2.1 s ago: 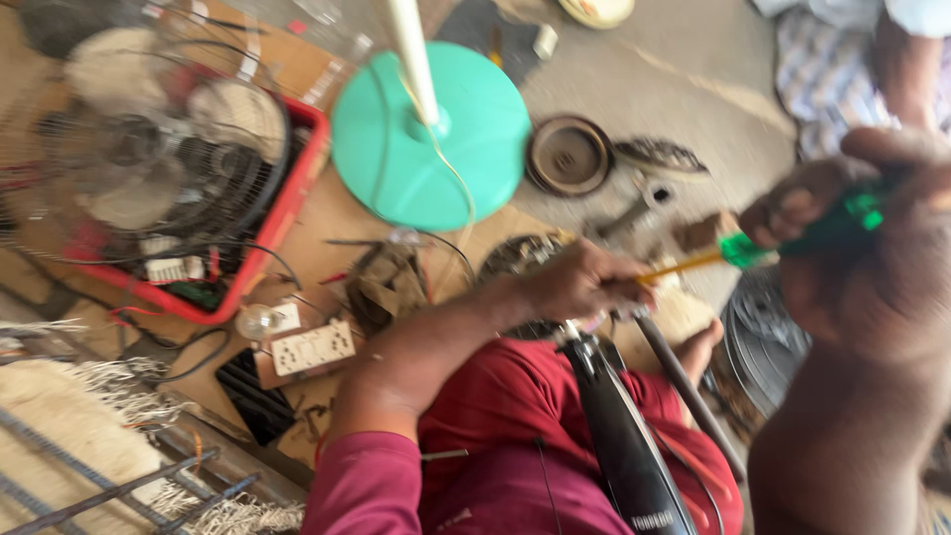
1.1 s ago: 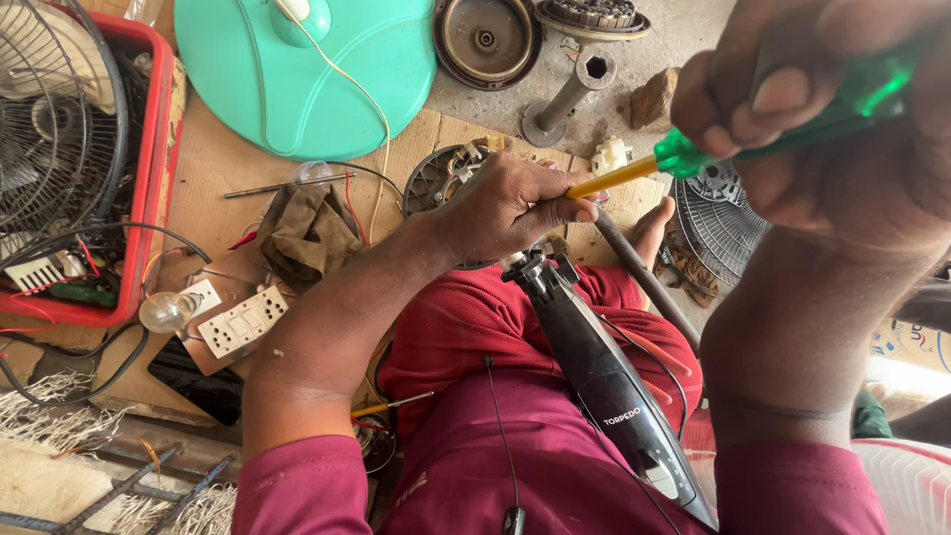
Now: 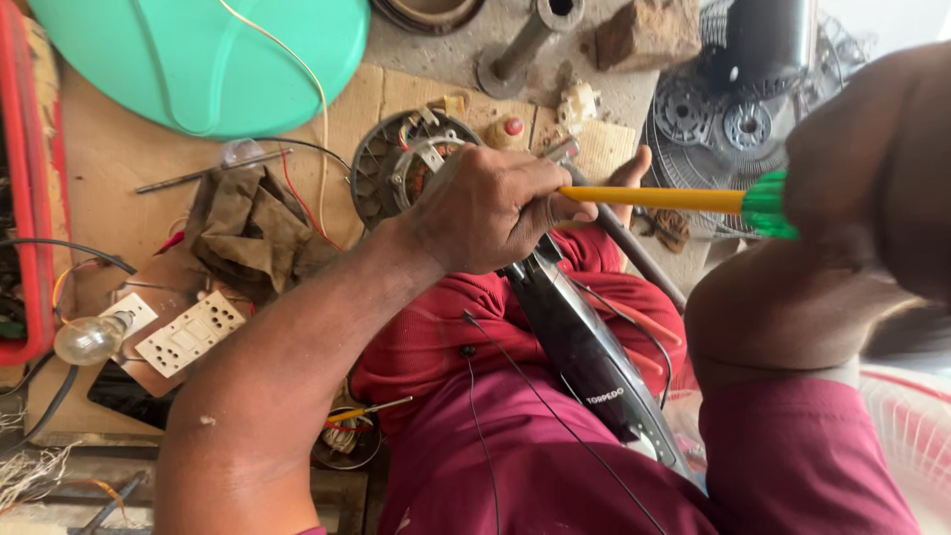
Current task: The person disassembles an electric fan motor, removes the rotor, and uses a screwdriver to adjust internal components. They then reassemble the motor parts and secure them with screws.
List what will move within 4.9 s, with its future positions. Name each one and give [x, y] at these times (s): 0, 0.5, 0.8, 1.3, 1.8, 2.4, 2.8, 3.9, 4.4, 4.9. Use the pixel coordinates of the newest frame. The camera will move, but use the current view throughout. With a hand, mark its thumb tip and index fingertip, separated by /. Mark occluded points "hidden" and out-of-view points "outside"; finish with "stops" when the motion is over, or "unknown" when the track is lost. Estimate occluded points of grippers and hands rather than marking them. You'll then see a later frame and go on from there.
screwdriver with green handle and yellow shaft: [750, 202] [773, 228] [781, 228] [816, 217] [791, 43] [542, 212] [555, 190] stops
metal fan motor with shaft: [453, 186] [486, 171] [481, 166] [469, 169] [442, 160] [433, 139] [448, 132] [421, 136] [414, 148] [388, 174]
left hand: [590, 216]/[561, 201] [612, 210]/[601, 193] [617, 213]/[597, 195] [623, 207]/[609, 200] [450, 159]/[432, 96] [452, 182]/[408, 92] [449, 179]/[417, 72] [417, 191]/[382, 89] [435, 206]/[376, 97] [388, 209]/[331, 142]
right hand: outside/[929, 237] outside outside outside [895, 29]/outside [531, 180]/[539, 169] [515, 143]/[493, 142] [472, 150]/[420, 178] [460, 157]/[413, 202] [508, 125]/[497, 127]

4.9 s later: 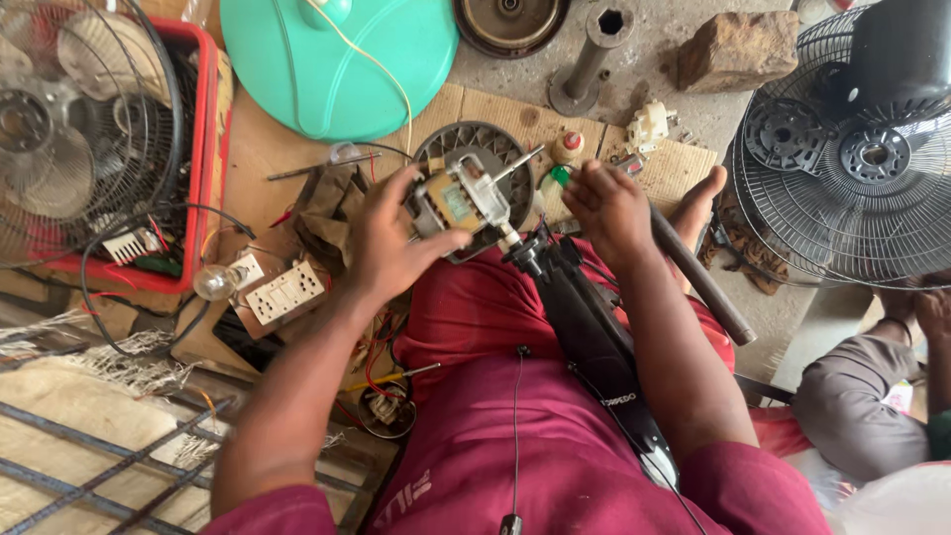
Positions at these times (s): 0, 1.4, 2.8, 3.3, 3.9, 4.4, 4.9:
metal fan motor with shaft: [461, 202] [471, 211] [460, 220] [461, 223] [461, 219] stops
left hand: [456, 233]/[416, 169] [417, 241]/[430, 258] [406, 257]/[425, 270] [411, 261]/[427, 271] [414, 254]/[416, 258] [420, 251]/[424, 269] [418, 243]/[429, 258]
right hand: [584, 168]/[573, 170] [545, 146]/[536, 142] [520, 141]/[533, 170] [521, 155]/[532, 174] [640, 187]/[646, 183] [632, 293]/[633, 285] [633, 319]/[629, 286]

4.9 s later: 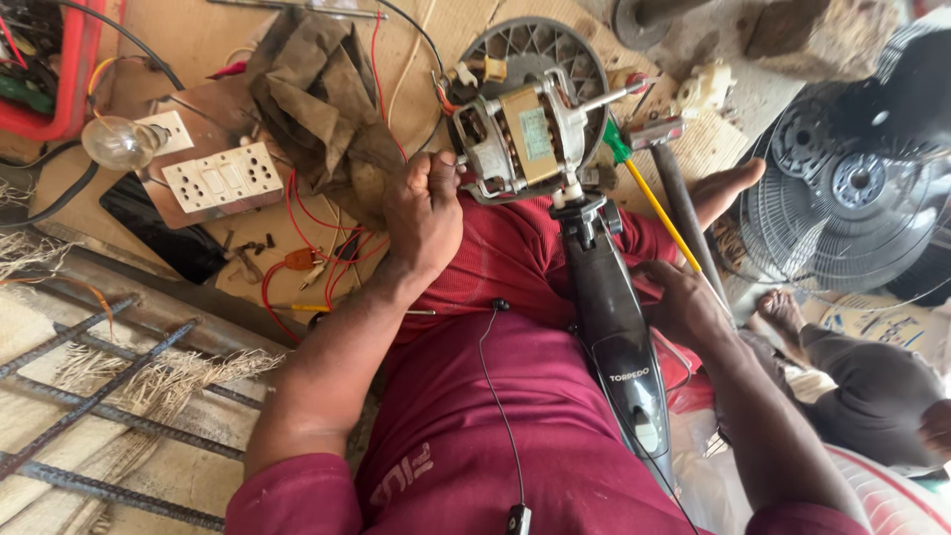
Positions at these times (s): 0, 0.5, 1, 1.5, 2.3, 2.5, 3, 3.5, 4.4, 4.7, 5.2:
metal fan motor with shaft: [520, 137] [532, 140] [543, 140] [550, 135] [542, 129] [542, 134] [525, 115] [528, 114] [524, 126] stops
pliers with red-orange handles: hidden [749, 289] [614, 211] [642, 148] [642, 127] [629, 166] [588, 221] [579, 268] [464, 296] stops
left hand: [448, 150]/[453, 172] [459, 160]/[458, 172] [464, 161]/[462, 173] [475, 148]/[481, 178] [474, 153]/[472, 171] [475, 162]/[467, 170] [452, 136]/[451, 148] [459, 139]/[463, 160] [438, 141]/[446, 179] [443, 147]/[455, 172] [449, 154]/[449, 151]
right hand: [629, 304]/[637, 270] [729, 282]/[739, 242] [590, 230]/[594, 238] [688, 210]/[624, 219] [695, 188]/[620, 215] [681, 227]/[607, 236] [601, 281]/[558, 276] [580, 322]/[568, 314] [647, 62]/[641, 80] [643, 69]/[641, 67] [651, 69]/[642, 58]

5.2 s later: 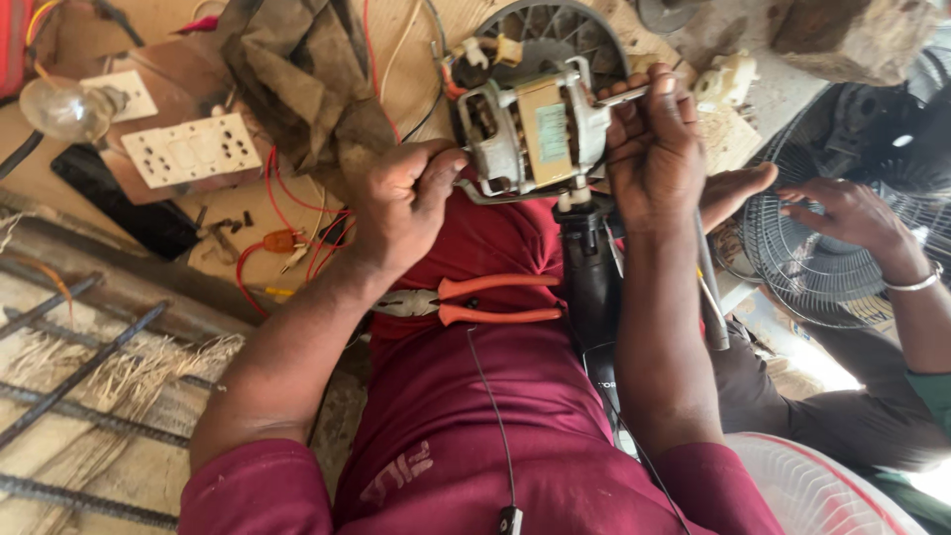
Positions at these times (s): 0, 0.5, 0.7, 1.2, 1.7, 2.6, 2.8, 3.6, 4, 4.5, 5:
metal fan motor with shaft: [535, 134] [537, 132] [537, 128] [539, 129] [543, 127] [543, 125] [537, 126] [540, 125] stops
left hand: [458, 155]/[457, 150] [442, 137]/[447, 176] [437, 137]/[449, 174] [446, 149]/[448, 178] [443, 152]/[448, 162] [438, 129]/[451, 166] [447, 151]/[441, 163] [445, 147]/[439, 169] [449, 120]/[450, 154] [536, 193]/[510, 57] [529, 178]/[512, 65]
right hand: [668, 82]/[659, 69] [669, 80]/[657, 72] [681, 77]/[662, 79] [668, 80]/[658, 63] [678, 74]/[658, 61] [665, 64]/[647, 65] [661, 77]/[647, 57] [663, 73]/[651, 61] [668, 60]/[658, 65] [660, 68]/[648, 64] [666, 61]/[655, 65]

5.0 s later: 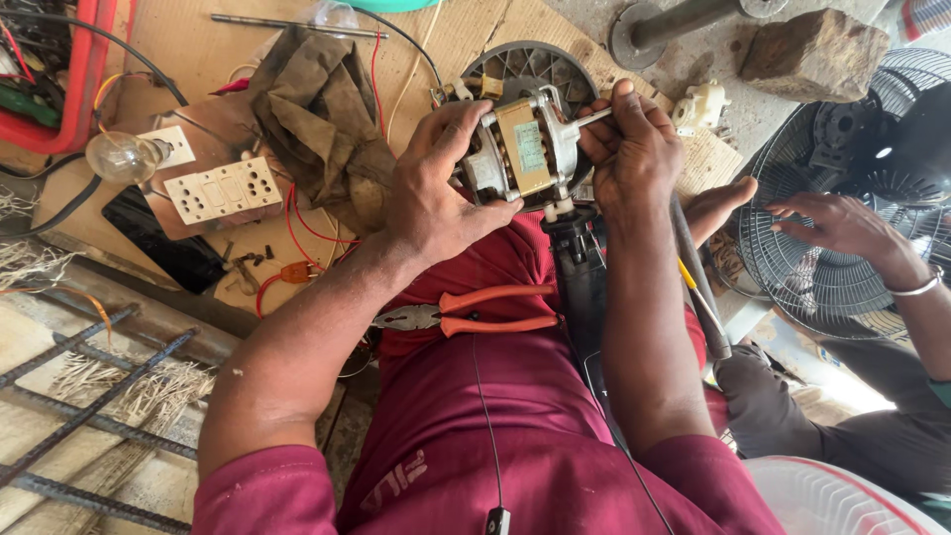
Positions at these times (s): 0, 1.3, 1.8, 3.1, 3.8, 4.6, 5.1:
metal fan motor with shaft: [520, 149] [517, 151] [516, 150] [524, 177] [462, 228] [569, 169] [549, 160]
left hand: [509, 199]/[483, 101] [516, 213]/[481, 101] [511, 209]/[483, 103] [545, 222]/[523, 115] [487, 289]/[490, 176] [559, 217]/[592, 113] [533, 211]/[558, 106]
right hand: [628, 89]/[620, 94] [631, 95]/[619, 96] [631, 93]/[621, 96] [625, 199]/[610, 191] [505, 210]/[487, 191] [649, 211]/[651, 190] [652, 202]/[660, 185]

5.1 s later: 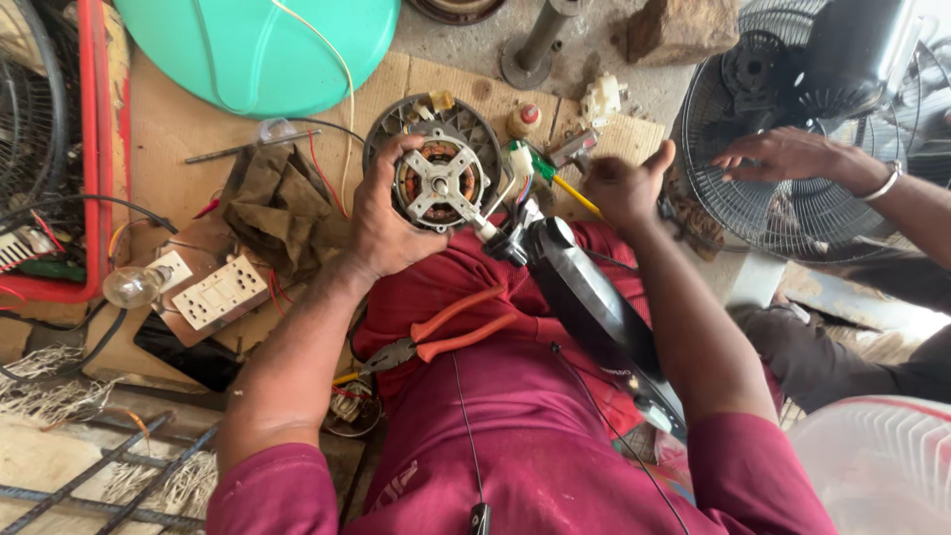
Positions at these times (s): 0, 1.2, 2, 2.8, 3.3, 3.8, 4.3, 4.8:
screwdriver with green handle and yellow shaft: [576, 195] [828, 37] [542, 82] [373, 195] [522, 17] [484, 26] [512, 70] [522, 65]
metal fan motor with shaft: [440, 183] [472, 171] [476, 175] [512, 154] [486, 155] [484, 147] [479, 146] [475, 147]
left hand: [455, 228]/[418, 141] [483, 205]/[436, 141] [493, 208]/[445, 148] [514, 189]/[481, 139] [496, 184]/[448, 130] [499, 176]/[444, 129] [495, 184]/[438, 135] [493, 184]/[437, 133]
right hand: [585, 177]/[586, 161] [694, 187]/[675, 160] [601, 89]/outside [546, 11]/[516, 27] outside outside [723, 46]/outside [708, 54]/outside

